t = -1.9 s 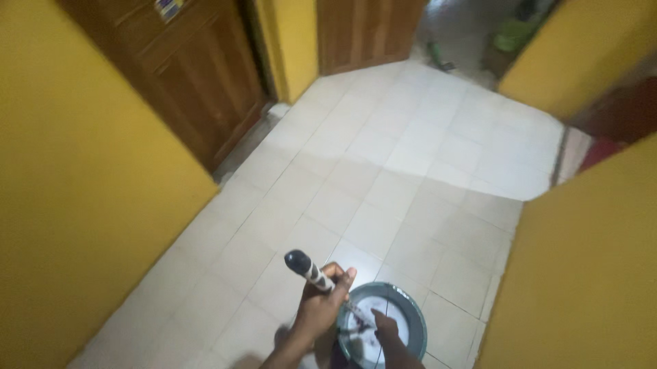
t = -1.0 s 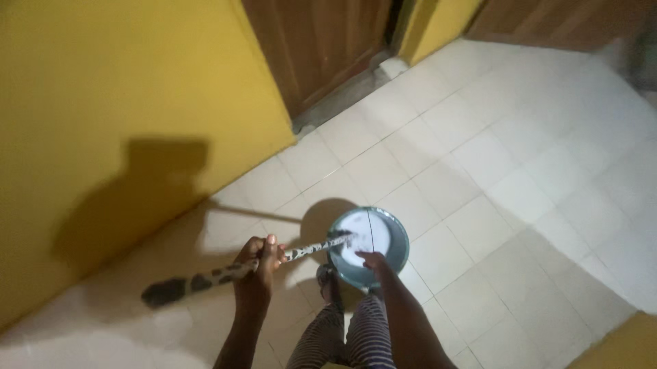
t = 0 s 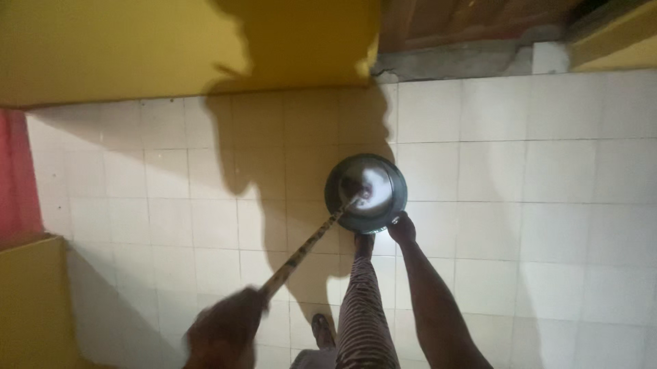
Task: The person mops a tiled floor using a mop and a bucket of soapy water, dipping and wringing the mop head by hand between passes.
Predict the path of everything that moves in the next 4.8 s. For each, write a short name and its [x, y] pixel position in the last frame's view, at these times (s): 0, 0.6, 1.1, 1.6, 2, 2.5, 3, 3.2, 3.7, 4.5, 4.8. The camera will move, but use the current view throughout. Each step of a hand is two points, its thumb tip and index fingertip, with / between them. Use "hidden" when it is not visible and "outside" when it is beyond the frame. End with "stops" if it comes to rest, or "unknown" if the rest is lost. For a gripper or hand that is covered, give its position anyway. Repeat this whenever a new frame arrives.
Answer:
mop with black-and-white spotted handle: [306, 248] [292, 258] [388, 308] [392, 334] outside outside [473, 351] outside outside [335, 329] [146, 329]
left hand: [251, 281]/[257, 292] [288, 239]/[298, 243] outside [329, 320]/[321, 281] [399, 350]/[403, 337] outside [351, 262]/[369, 260] [342, 251]/[361, 244] [351, 252]/[369, 241] [300, 289]/[319, 263] [180, 322]/[186, 289]
right hand: [376, 212]/[382, 211] [376, 244]/[383, 232] [362, 267]/[361, 257] [359, 313]/[372, 319] unknown

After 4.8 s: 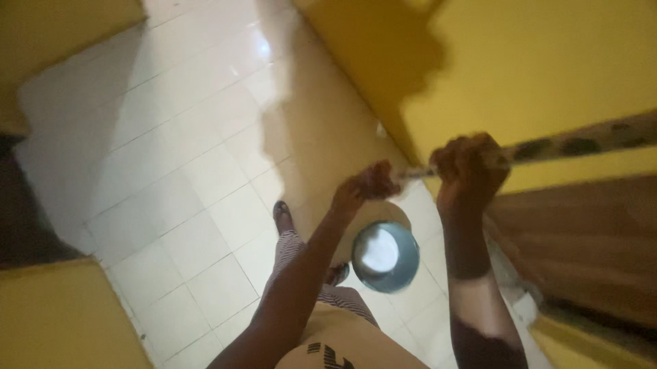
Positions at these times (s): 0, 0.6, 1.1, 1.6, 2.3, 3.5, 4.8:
mop with black-and-white spotted handle: [467, 164] [298, 124] [292, 136] [313, 110] [228, 188] [289, 148] [329, 130]
left hand: [372, 175]/[387, 165] [306, 156]/[300, 142] [326, 142]/[321, 145] [344, 108]/[340, 121] [259, 183]/[253, 194] [312, 154]/[304, 154] [357, 134]/[345, 146]
right hand: [463, 137]/[465, 161] [313, 107]/[319, 120] [294, 140]/[296, 150] [346, 119]/[348, 151] [281, 173]/[293, 182] [368, 135]/[361, 151] [372, 132]/[380, 150]

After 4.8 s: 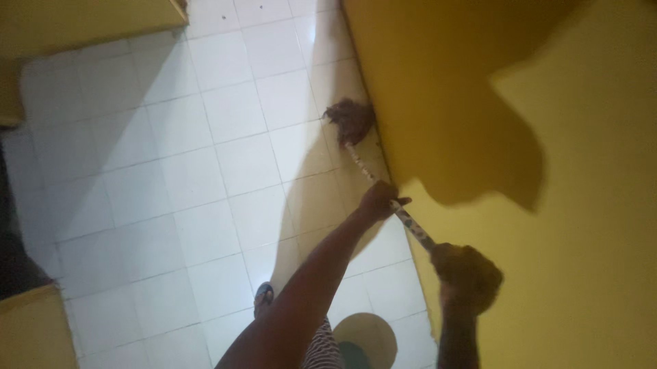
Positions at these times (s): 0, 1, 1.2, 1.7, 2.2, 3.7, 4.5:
mop with black-and-white spotted handle: [385, 194] [273, 176] [279, 174] [273, 186] [162, 180] outside outside
left hand: [409, 200]/[390, 205] [298, 173]/[292, 171] [304, 188]/[293, 180] [260, 225]/[269, 241] [153, 212]/[178, 234] outside outside
right hand: [441, 238]/[441, 260] [305, 200]/[307, 170] [290, 202]/[293, 183] [273, 182]/[278, 178] [184, 171]/[183, 164] [29, 255]/[29, 236] [71, 233]/[74, 215]

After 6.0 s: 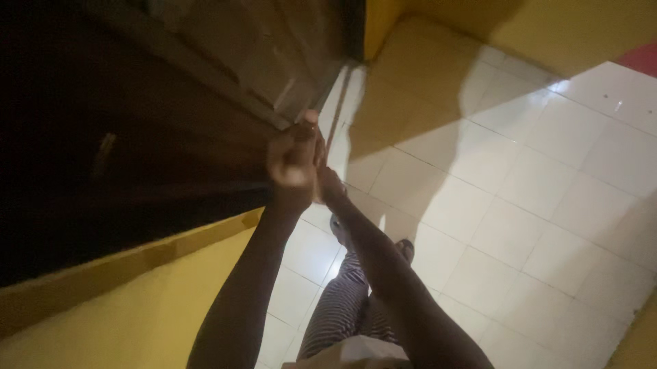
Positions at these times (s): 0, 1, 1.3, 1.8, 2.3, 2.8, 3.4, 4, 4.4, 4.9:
mop with black-and-white spotted handle: [313, 169] [353, 167] [357, 171] [459, 175] [441, 179] [442, 189] [540, 229] [589, 259] [537, 246] [517, 274]
left hand: [312, 124]/[316, 159] [381, 153]/[384, 177] [365, 136]/[371, 156] [467, 134]/[454, 169] [519, 153]/[492, 186] [485, 145]/[465, 180] [617, 231]/[603, 252] outside/[647, 284] [585, 260]/[570, 253] [503, 269]/[494, 271]
right hand: [295, 178]/[299, 161] [307, 181]/[314, 161] [321, 184]/[331, 161] [432, 172]/[433, 172] [383, 158]/[380, 160] [400, 193]/[406, 178] [477, 216]/[482, 206] [545, 224]/[531, 229] [636, 296]/outside [607, 341]/[585, 352]

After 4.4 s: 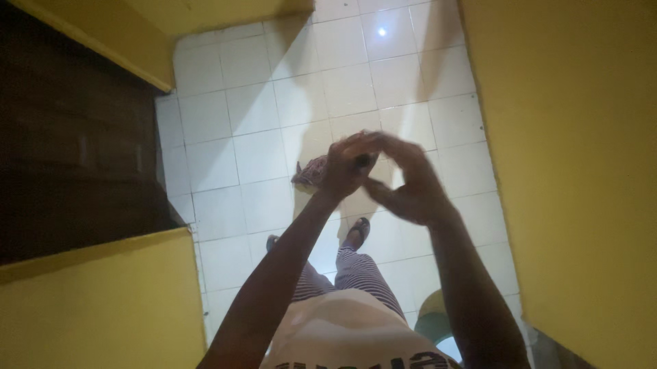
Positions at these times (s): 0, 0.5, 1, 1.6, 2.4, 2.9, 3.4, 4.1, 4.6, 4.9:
mop with black-and-white spotted handle: [339, 168] [357, 194] [400, 196] [308, 221] [427, 177] [402, 197] [444, 153] [457, 193] [436, 178] [511, 215]
left hand: [375, 154]/[363, 156] [373, 187]/[369, 193] [427, 202]/[412, 209] [333, 221]/[325, 228] [450, 189]/[433, 194] [406, 194]/[401, 205] [460, 165]/[451, 169] [466, 208]/[459, 209] [448, 192]/[441, 192] [527, 240]/[511, 237]
right hand: [361, 179]/[352, 156] [386, 219]/[386, 236] [497, 219]/[484, 244] [379, 208]/[383, 227] [507, 186]/[501, 209] [455, 191]/[461, 215] [483, 180]/[481, 207] [558, 239]/[555, 263] [527, 204]/[518, 229] [597, 246]/[578, 266]

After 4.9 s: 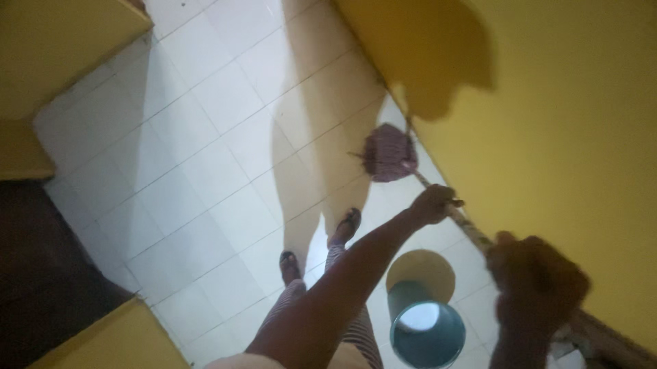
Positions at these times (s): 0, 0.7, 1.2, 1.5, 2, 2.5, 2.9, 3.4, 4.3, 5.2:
mop with black-and-white spotted handle: [436, 197] [303, 200] [299, 199] [335, 174] [421, 185] outside outside [467, 303] outside outside
left hand: [462, 203]/[447, 203] [326, 201]/[323, 200] [331, 190]/[320, 198] [356, 171]/[347, 176] [453, 181]/[443, 180] outside outside [495, 299]/[484, 297] outside [536, 366]/[576, 346]
right hand: [517, 240]/[507, 266] [373, 189]/[371, 201] [336, 219]/[342, 227] [365, 256]/[411, 222] [491, 359]/[522, 356] outside outside outside outside outside

